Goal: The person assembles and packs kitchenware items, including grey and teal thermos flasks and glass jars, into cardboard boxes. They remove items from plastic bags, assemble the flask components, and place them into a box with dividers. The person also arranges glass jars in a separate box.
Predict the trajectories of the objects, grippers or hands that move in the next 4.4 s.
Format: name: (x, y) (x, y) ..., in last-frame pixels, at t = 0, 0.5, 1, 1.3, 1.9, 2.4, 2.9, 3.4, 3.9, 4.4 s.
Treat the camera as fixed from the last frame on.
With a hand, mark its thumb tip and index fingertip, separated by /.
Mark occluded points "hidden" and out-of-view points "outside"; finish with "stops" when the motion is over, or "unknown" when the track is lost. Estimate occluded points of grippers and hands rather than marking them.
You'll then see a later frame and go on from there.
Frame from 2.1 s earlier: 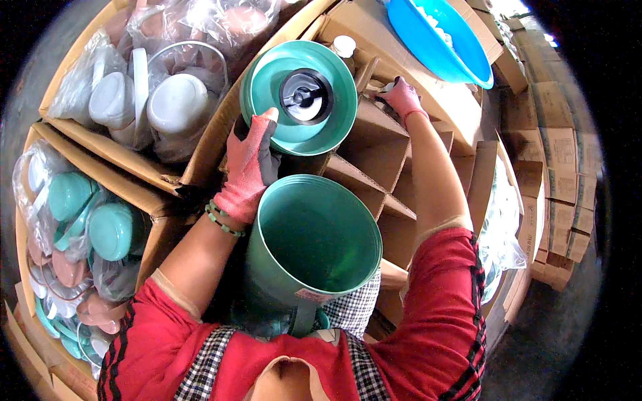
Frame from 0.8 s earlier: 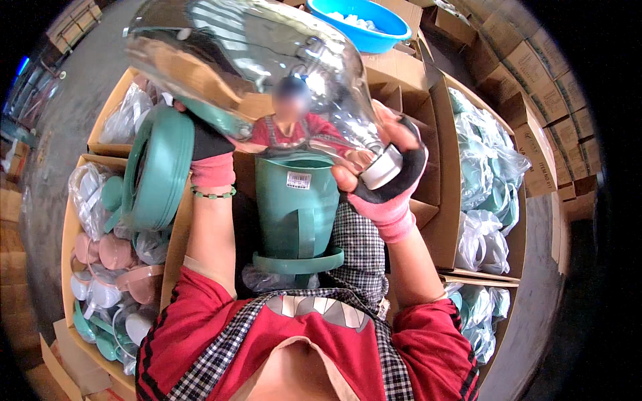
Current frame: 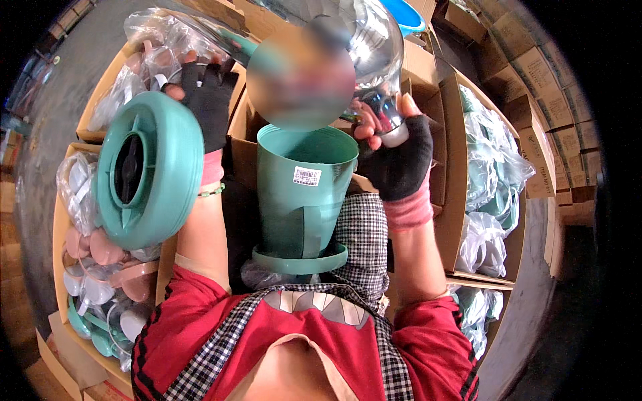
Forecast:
teal thermos flask body: (303, 198) (303, 198) (303, 198) (303, 198) (303, 198) (301, 206) (304, 213) (308, 207) (304, 206) (302, 203)
teal flask base cap: (147, 170) (144, 166) (146, 128) (149, 125) (207, 155) (192, 183) (200, 189) (326, 91) (311, 136) (314, 133)
silvered glass flask liner: (301, 50) (279, 71) (278, 70) (286, 75) (319, 96) (298, 138) (301, 160) (313, 157) hidden hidden
left hand: (155, 108)/(164, 106) (138, 103)/(147, 96) (157, 67)/(167, 59) (159, 67)/(171, 57) (197, 111)/(213, 102) (222, 145)/(241, 135) (232, 153)/(250, 139) (280, 109)/(267, 57) (273, 140)/(273, 120) (268, 97)/(277, 94)
right hand: (412, 99)/(370, 99) (394, 100)/(349, 106) (348, 102)/(347, 66) (325, 136)/(334, 73) (360, 101)/(357, 79) (338, 162)/(317, 107) (303, 182)/(315, 145) (398, 66)/(352, 71) (358, 122)/(339, 123) (378, 118)/(353, 114)

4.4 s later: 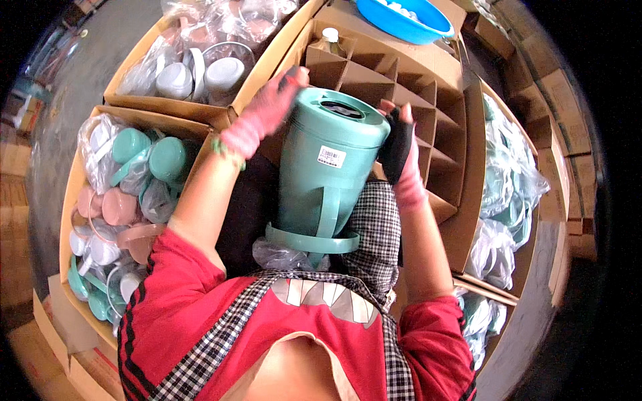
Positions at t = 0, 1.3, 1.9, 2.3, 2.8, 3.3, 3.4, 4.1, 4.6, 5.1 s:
teal thermos flask body: (324, 178) (306, 177) (325, 196) (323, 197) (317, 188) (308, 192) (315, 191) (326, 225) (339, 220) (333, 192)
teal flask base cap: (341, 115) (338, 116) (369, 128) (368, 130) (352, 124) (344, 134) (358, 139) (351, 134) stops
left hand: (301, 75)/(309, 76) (312, 85)/(318, 89) (337, 102)/(330, 106) (351, 108)/(335, 110) (323, 95)/(326, 93) (316, 93)/(325, 93) (343, 124)/(336, 116) (386, 165)/(366, 140) (385, 170)/(367, 149) (347, 145)/(343, 133)
right hand: (404, 108)/(380, 104) (394, 108)/(373, 106) (396, 109)/(373, 101) (379, 99)/(358, 94) (397, 103)/(369, 109) (395, 106)/(362, 105) (393, 105)/(363, 105) (388, 99)/(363, 103) (377, 100)/(350, 102) (385, 118)/(365, 114)

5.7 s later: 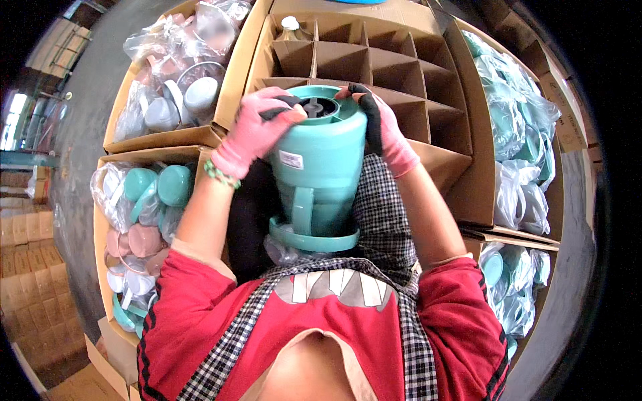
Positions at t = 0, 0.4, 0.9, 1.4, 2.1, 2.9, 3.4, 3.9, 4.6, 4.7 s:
teal thermos flask body: (318, 175) (321, 175) (321, 183) (322, 186) (315, 186) (326, 193) (325, 189) (317, 186) (364, 166) (332, 173)
teal flask base cap: (318, 110) (324, 110) (325, 123) (334, 132) (323, 125) (347, 136) (339, 133) (339, 120) (423, 92) (346, 100)
clear plastic bag: (286, 252) (286, 252) (286, 252) (286, 252) (286, 252) (286, 252) (286, 252) (286, 252) (120, 168) (40, 191)
left hand: (307, 118)/(303, 116) (320, 121)/(313, 118) (280, 93)/(296, 99) (293, 105)/(312, 106) (283, 109)/(293, 106) (304, 106)/(326, 108) (291, 106)/(317, 103) (280, 97)/(299, 107) (75, 196)/(73, 184) (21, 230)/(18, 214)
right hand: (355, 92)/(339, 94) (348, 90)/(331, 92) (355, 94)/(342, 93) (317, 43)/(324, 58) (288, 55)/(291, 73) (350, 144)/(352, 127) (349, 143)/(353, 130) (344, 230)/(350, 217) (390, 214)/(383, 223) (350, 226)/(345, 230)

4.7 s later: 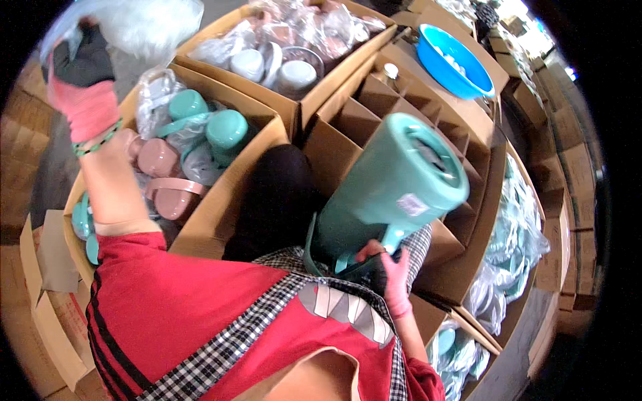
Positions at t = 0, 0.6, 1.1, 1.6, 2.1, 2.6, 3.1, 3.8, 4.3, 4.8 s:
teal thermos flask body: (381, 200) (355, 198) (355, 198) (355, 198) (355, 198) (355, 198) (355, 198) (350, 181) (427, 153) (378, 194)
teal flask base cap: (426, 157) (379, 140) (379, 140) (379, 140) (379, 140) (379, 140) (379, 140) (350, 154) hidden hidden
clear plastic bag: (135, 25) (291, 119) (292, 134) (298, 39) (329, 83) (387, 73) (360, 105) (341, 137) (467, 199) (349, 183)
left hand: (87, 38)/(96, 23) (337, 244)/(348, 239) (330, 254)/(339, 247) (359, 110)/(350, 89) (284, 57)/(294, 54) (397, 40)/(368, 8) (329, 120)/(334, 117) (297, 263)/(306, 248) (355, 238)/(348, 172) (365, 266)/(409, 204)
right hand: (373, 247)/(366, 249) (359, 163)/(373, 138) (342, 97)/(354, 99) (340, 136)/(363, 95) (431, 138)/(435, 124) (459, 117)/(439, 107) (420, 201)/(419, 189) (361, 248)/(358, 240) (488, 183)/(493, 173) (412, 239)/(417, 223)

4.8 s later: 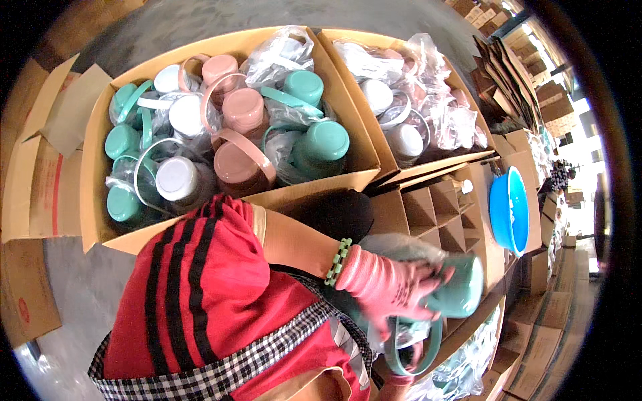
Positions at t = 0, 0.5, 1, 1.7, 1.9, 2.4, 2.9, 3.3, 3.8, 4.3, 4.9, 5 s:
teal thermos flask body: (416, 286) (394, 304) (445, 279) (329, 11) (298, 58) (283, 58) stops
clear plastic bag: (391, 256) (378, 294) (419, 280) (301, 21) (279, 66) (271, 70) stops
grey thermos flask body: (283, 55) (283, 52) (257, 41) (131, 112) (132, 126) (122, 107) (430, 111) (494, 324) (395, 242) (400, 244) (457, 347) (455, 343)
clear plastic bag: (273, 62) (279, 58) (257, 50) (141, 115) (141, 128) (127, 111) (448, 199) (491, 352) (388, 275) (376, 292) (408, 348) (407, 346)
left hand: (381, 337)/(442, 314) (278, 76)/(267, 55) (233, 10)/(206, 2) (38, 172)/(37, 167) (44, 196)/(43, 191) (35, 153)/(31, 142) unknown
right hand: (407, 327)/(415, 316) (380, 320)/(387, 311) (399, 292)/(406, 280) (321, 39)/(327, 31) (304, 73)/(301, 74) (230, 148)/(230, 138) (357, 227)/(453, 163) (464, 332)/(477, 282) (391, 296)/(399, 272) (381, 305)/(434, 282) (480, 377)/(512, 362) (480, 368)/(511, 351)

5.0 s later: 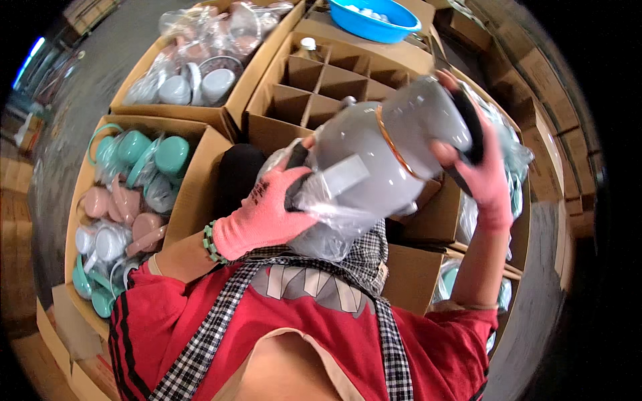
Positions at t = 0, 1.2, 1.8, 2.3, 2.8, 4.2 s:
grey thermos flask body: (363, 162) (269, 65) (280, 159) (304, 174) (311, 172) (312, 174)
grey flask base cap: hidden outside (287, 104) (317, 114) (316, 109) (304, 62)
clear plastic bag: (323, 219) (289, 211) (272, 234) stops
left hand: (315, 212)/(312, 167) (275, 251)/(285, 235) (259, 250)/(262, 220) (282, 93)/(292, 90) (301, 135)/(300, 99) (289, 118)/(282, 73)
right hand: (448, 147)/(468, 93) (325, 119)/(330, 106) (289, 243)/(304, 232) (349, 103)/(351, 93) (366, 104)/(358, 106) (363, 65)/(373, 30)

